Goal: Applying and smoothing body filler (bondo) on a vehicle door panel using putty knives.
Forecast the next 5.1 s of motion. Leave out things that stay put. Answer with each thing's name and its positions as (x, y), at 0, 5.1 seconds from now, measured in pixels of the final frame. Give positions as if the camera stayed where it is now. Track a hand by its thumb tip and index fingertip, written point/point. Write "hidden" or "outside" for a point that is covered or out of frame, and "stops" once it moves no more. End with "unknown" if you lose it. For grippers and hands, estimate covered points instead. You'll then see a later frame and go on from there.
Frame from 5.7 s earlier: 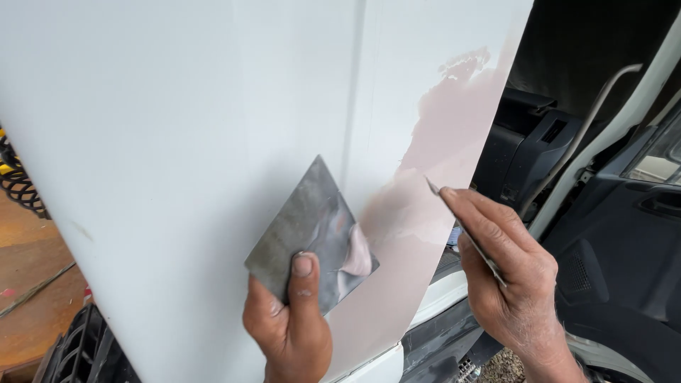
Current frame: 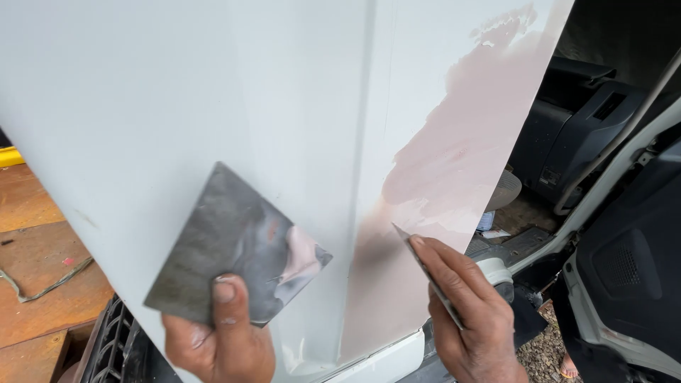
wide metal putty blade with pink filler: (236, 247) (177, 249)
metal putty spreader: (426, 271) (444, 223)
left hand: (253, 272)/(242, 249) (167, 254)/(167, 221)
right hand: (432, 287)/(416, 245) (448, 254)/(460, 211)

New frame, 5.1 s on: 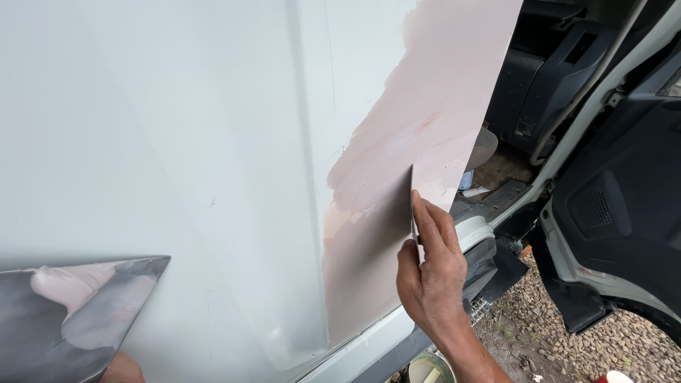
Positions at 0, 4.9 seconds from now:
metal putty spreader: (413, 211) (451, 185)
right hand: (422, 243)/(428, 196) (452, 211)/(456, 186)

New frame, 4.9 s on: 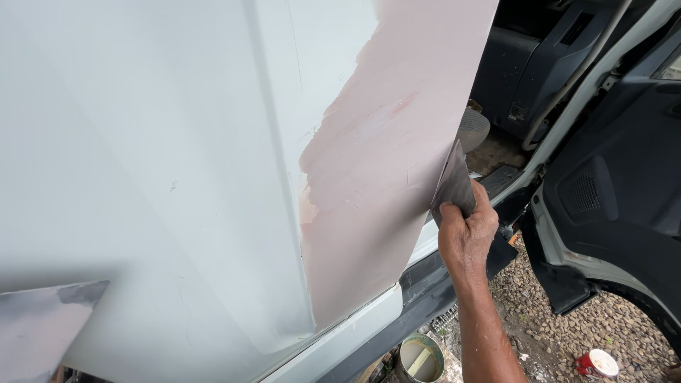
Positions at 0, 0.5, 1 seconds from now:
wide metal putty blade with pink filler: hidden (154, 307) (336, 305)
metal putty spreader: (453, 183) (318, 282) (409, 317)
right hand: (453, 211)/(458, 184) (337, 308)/(329, 257) (413, 332)/(397, 300)

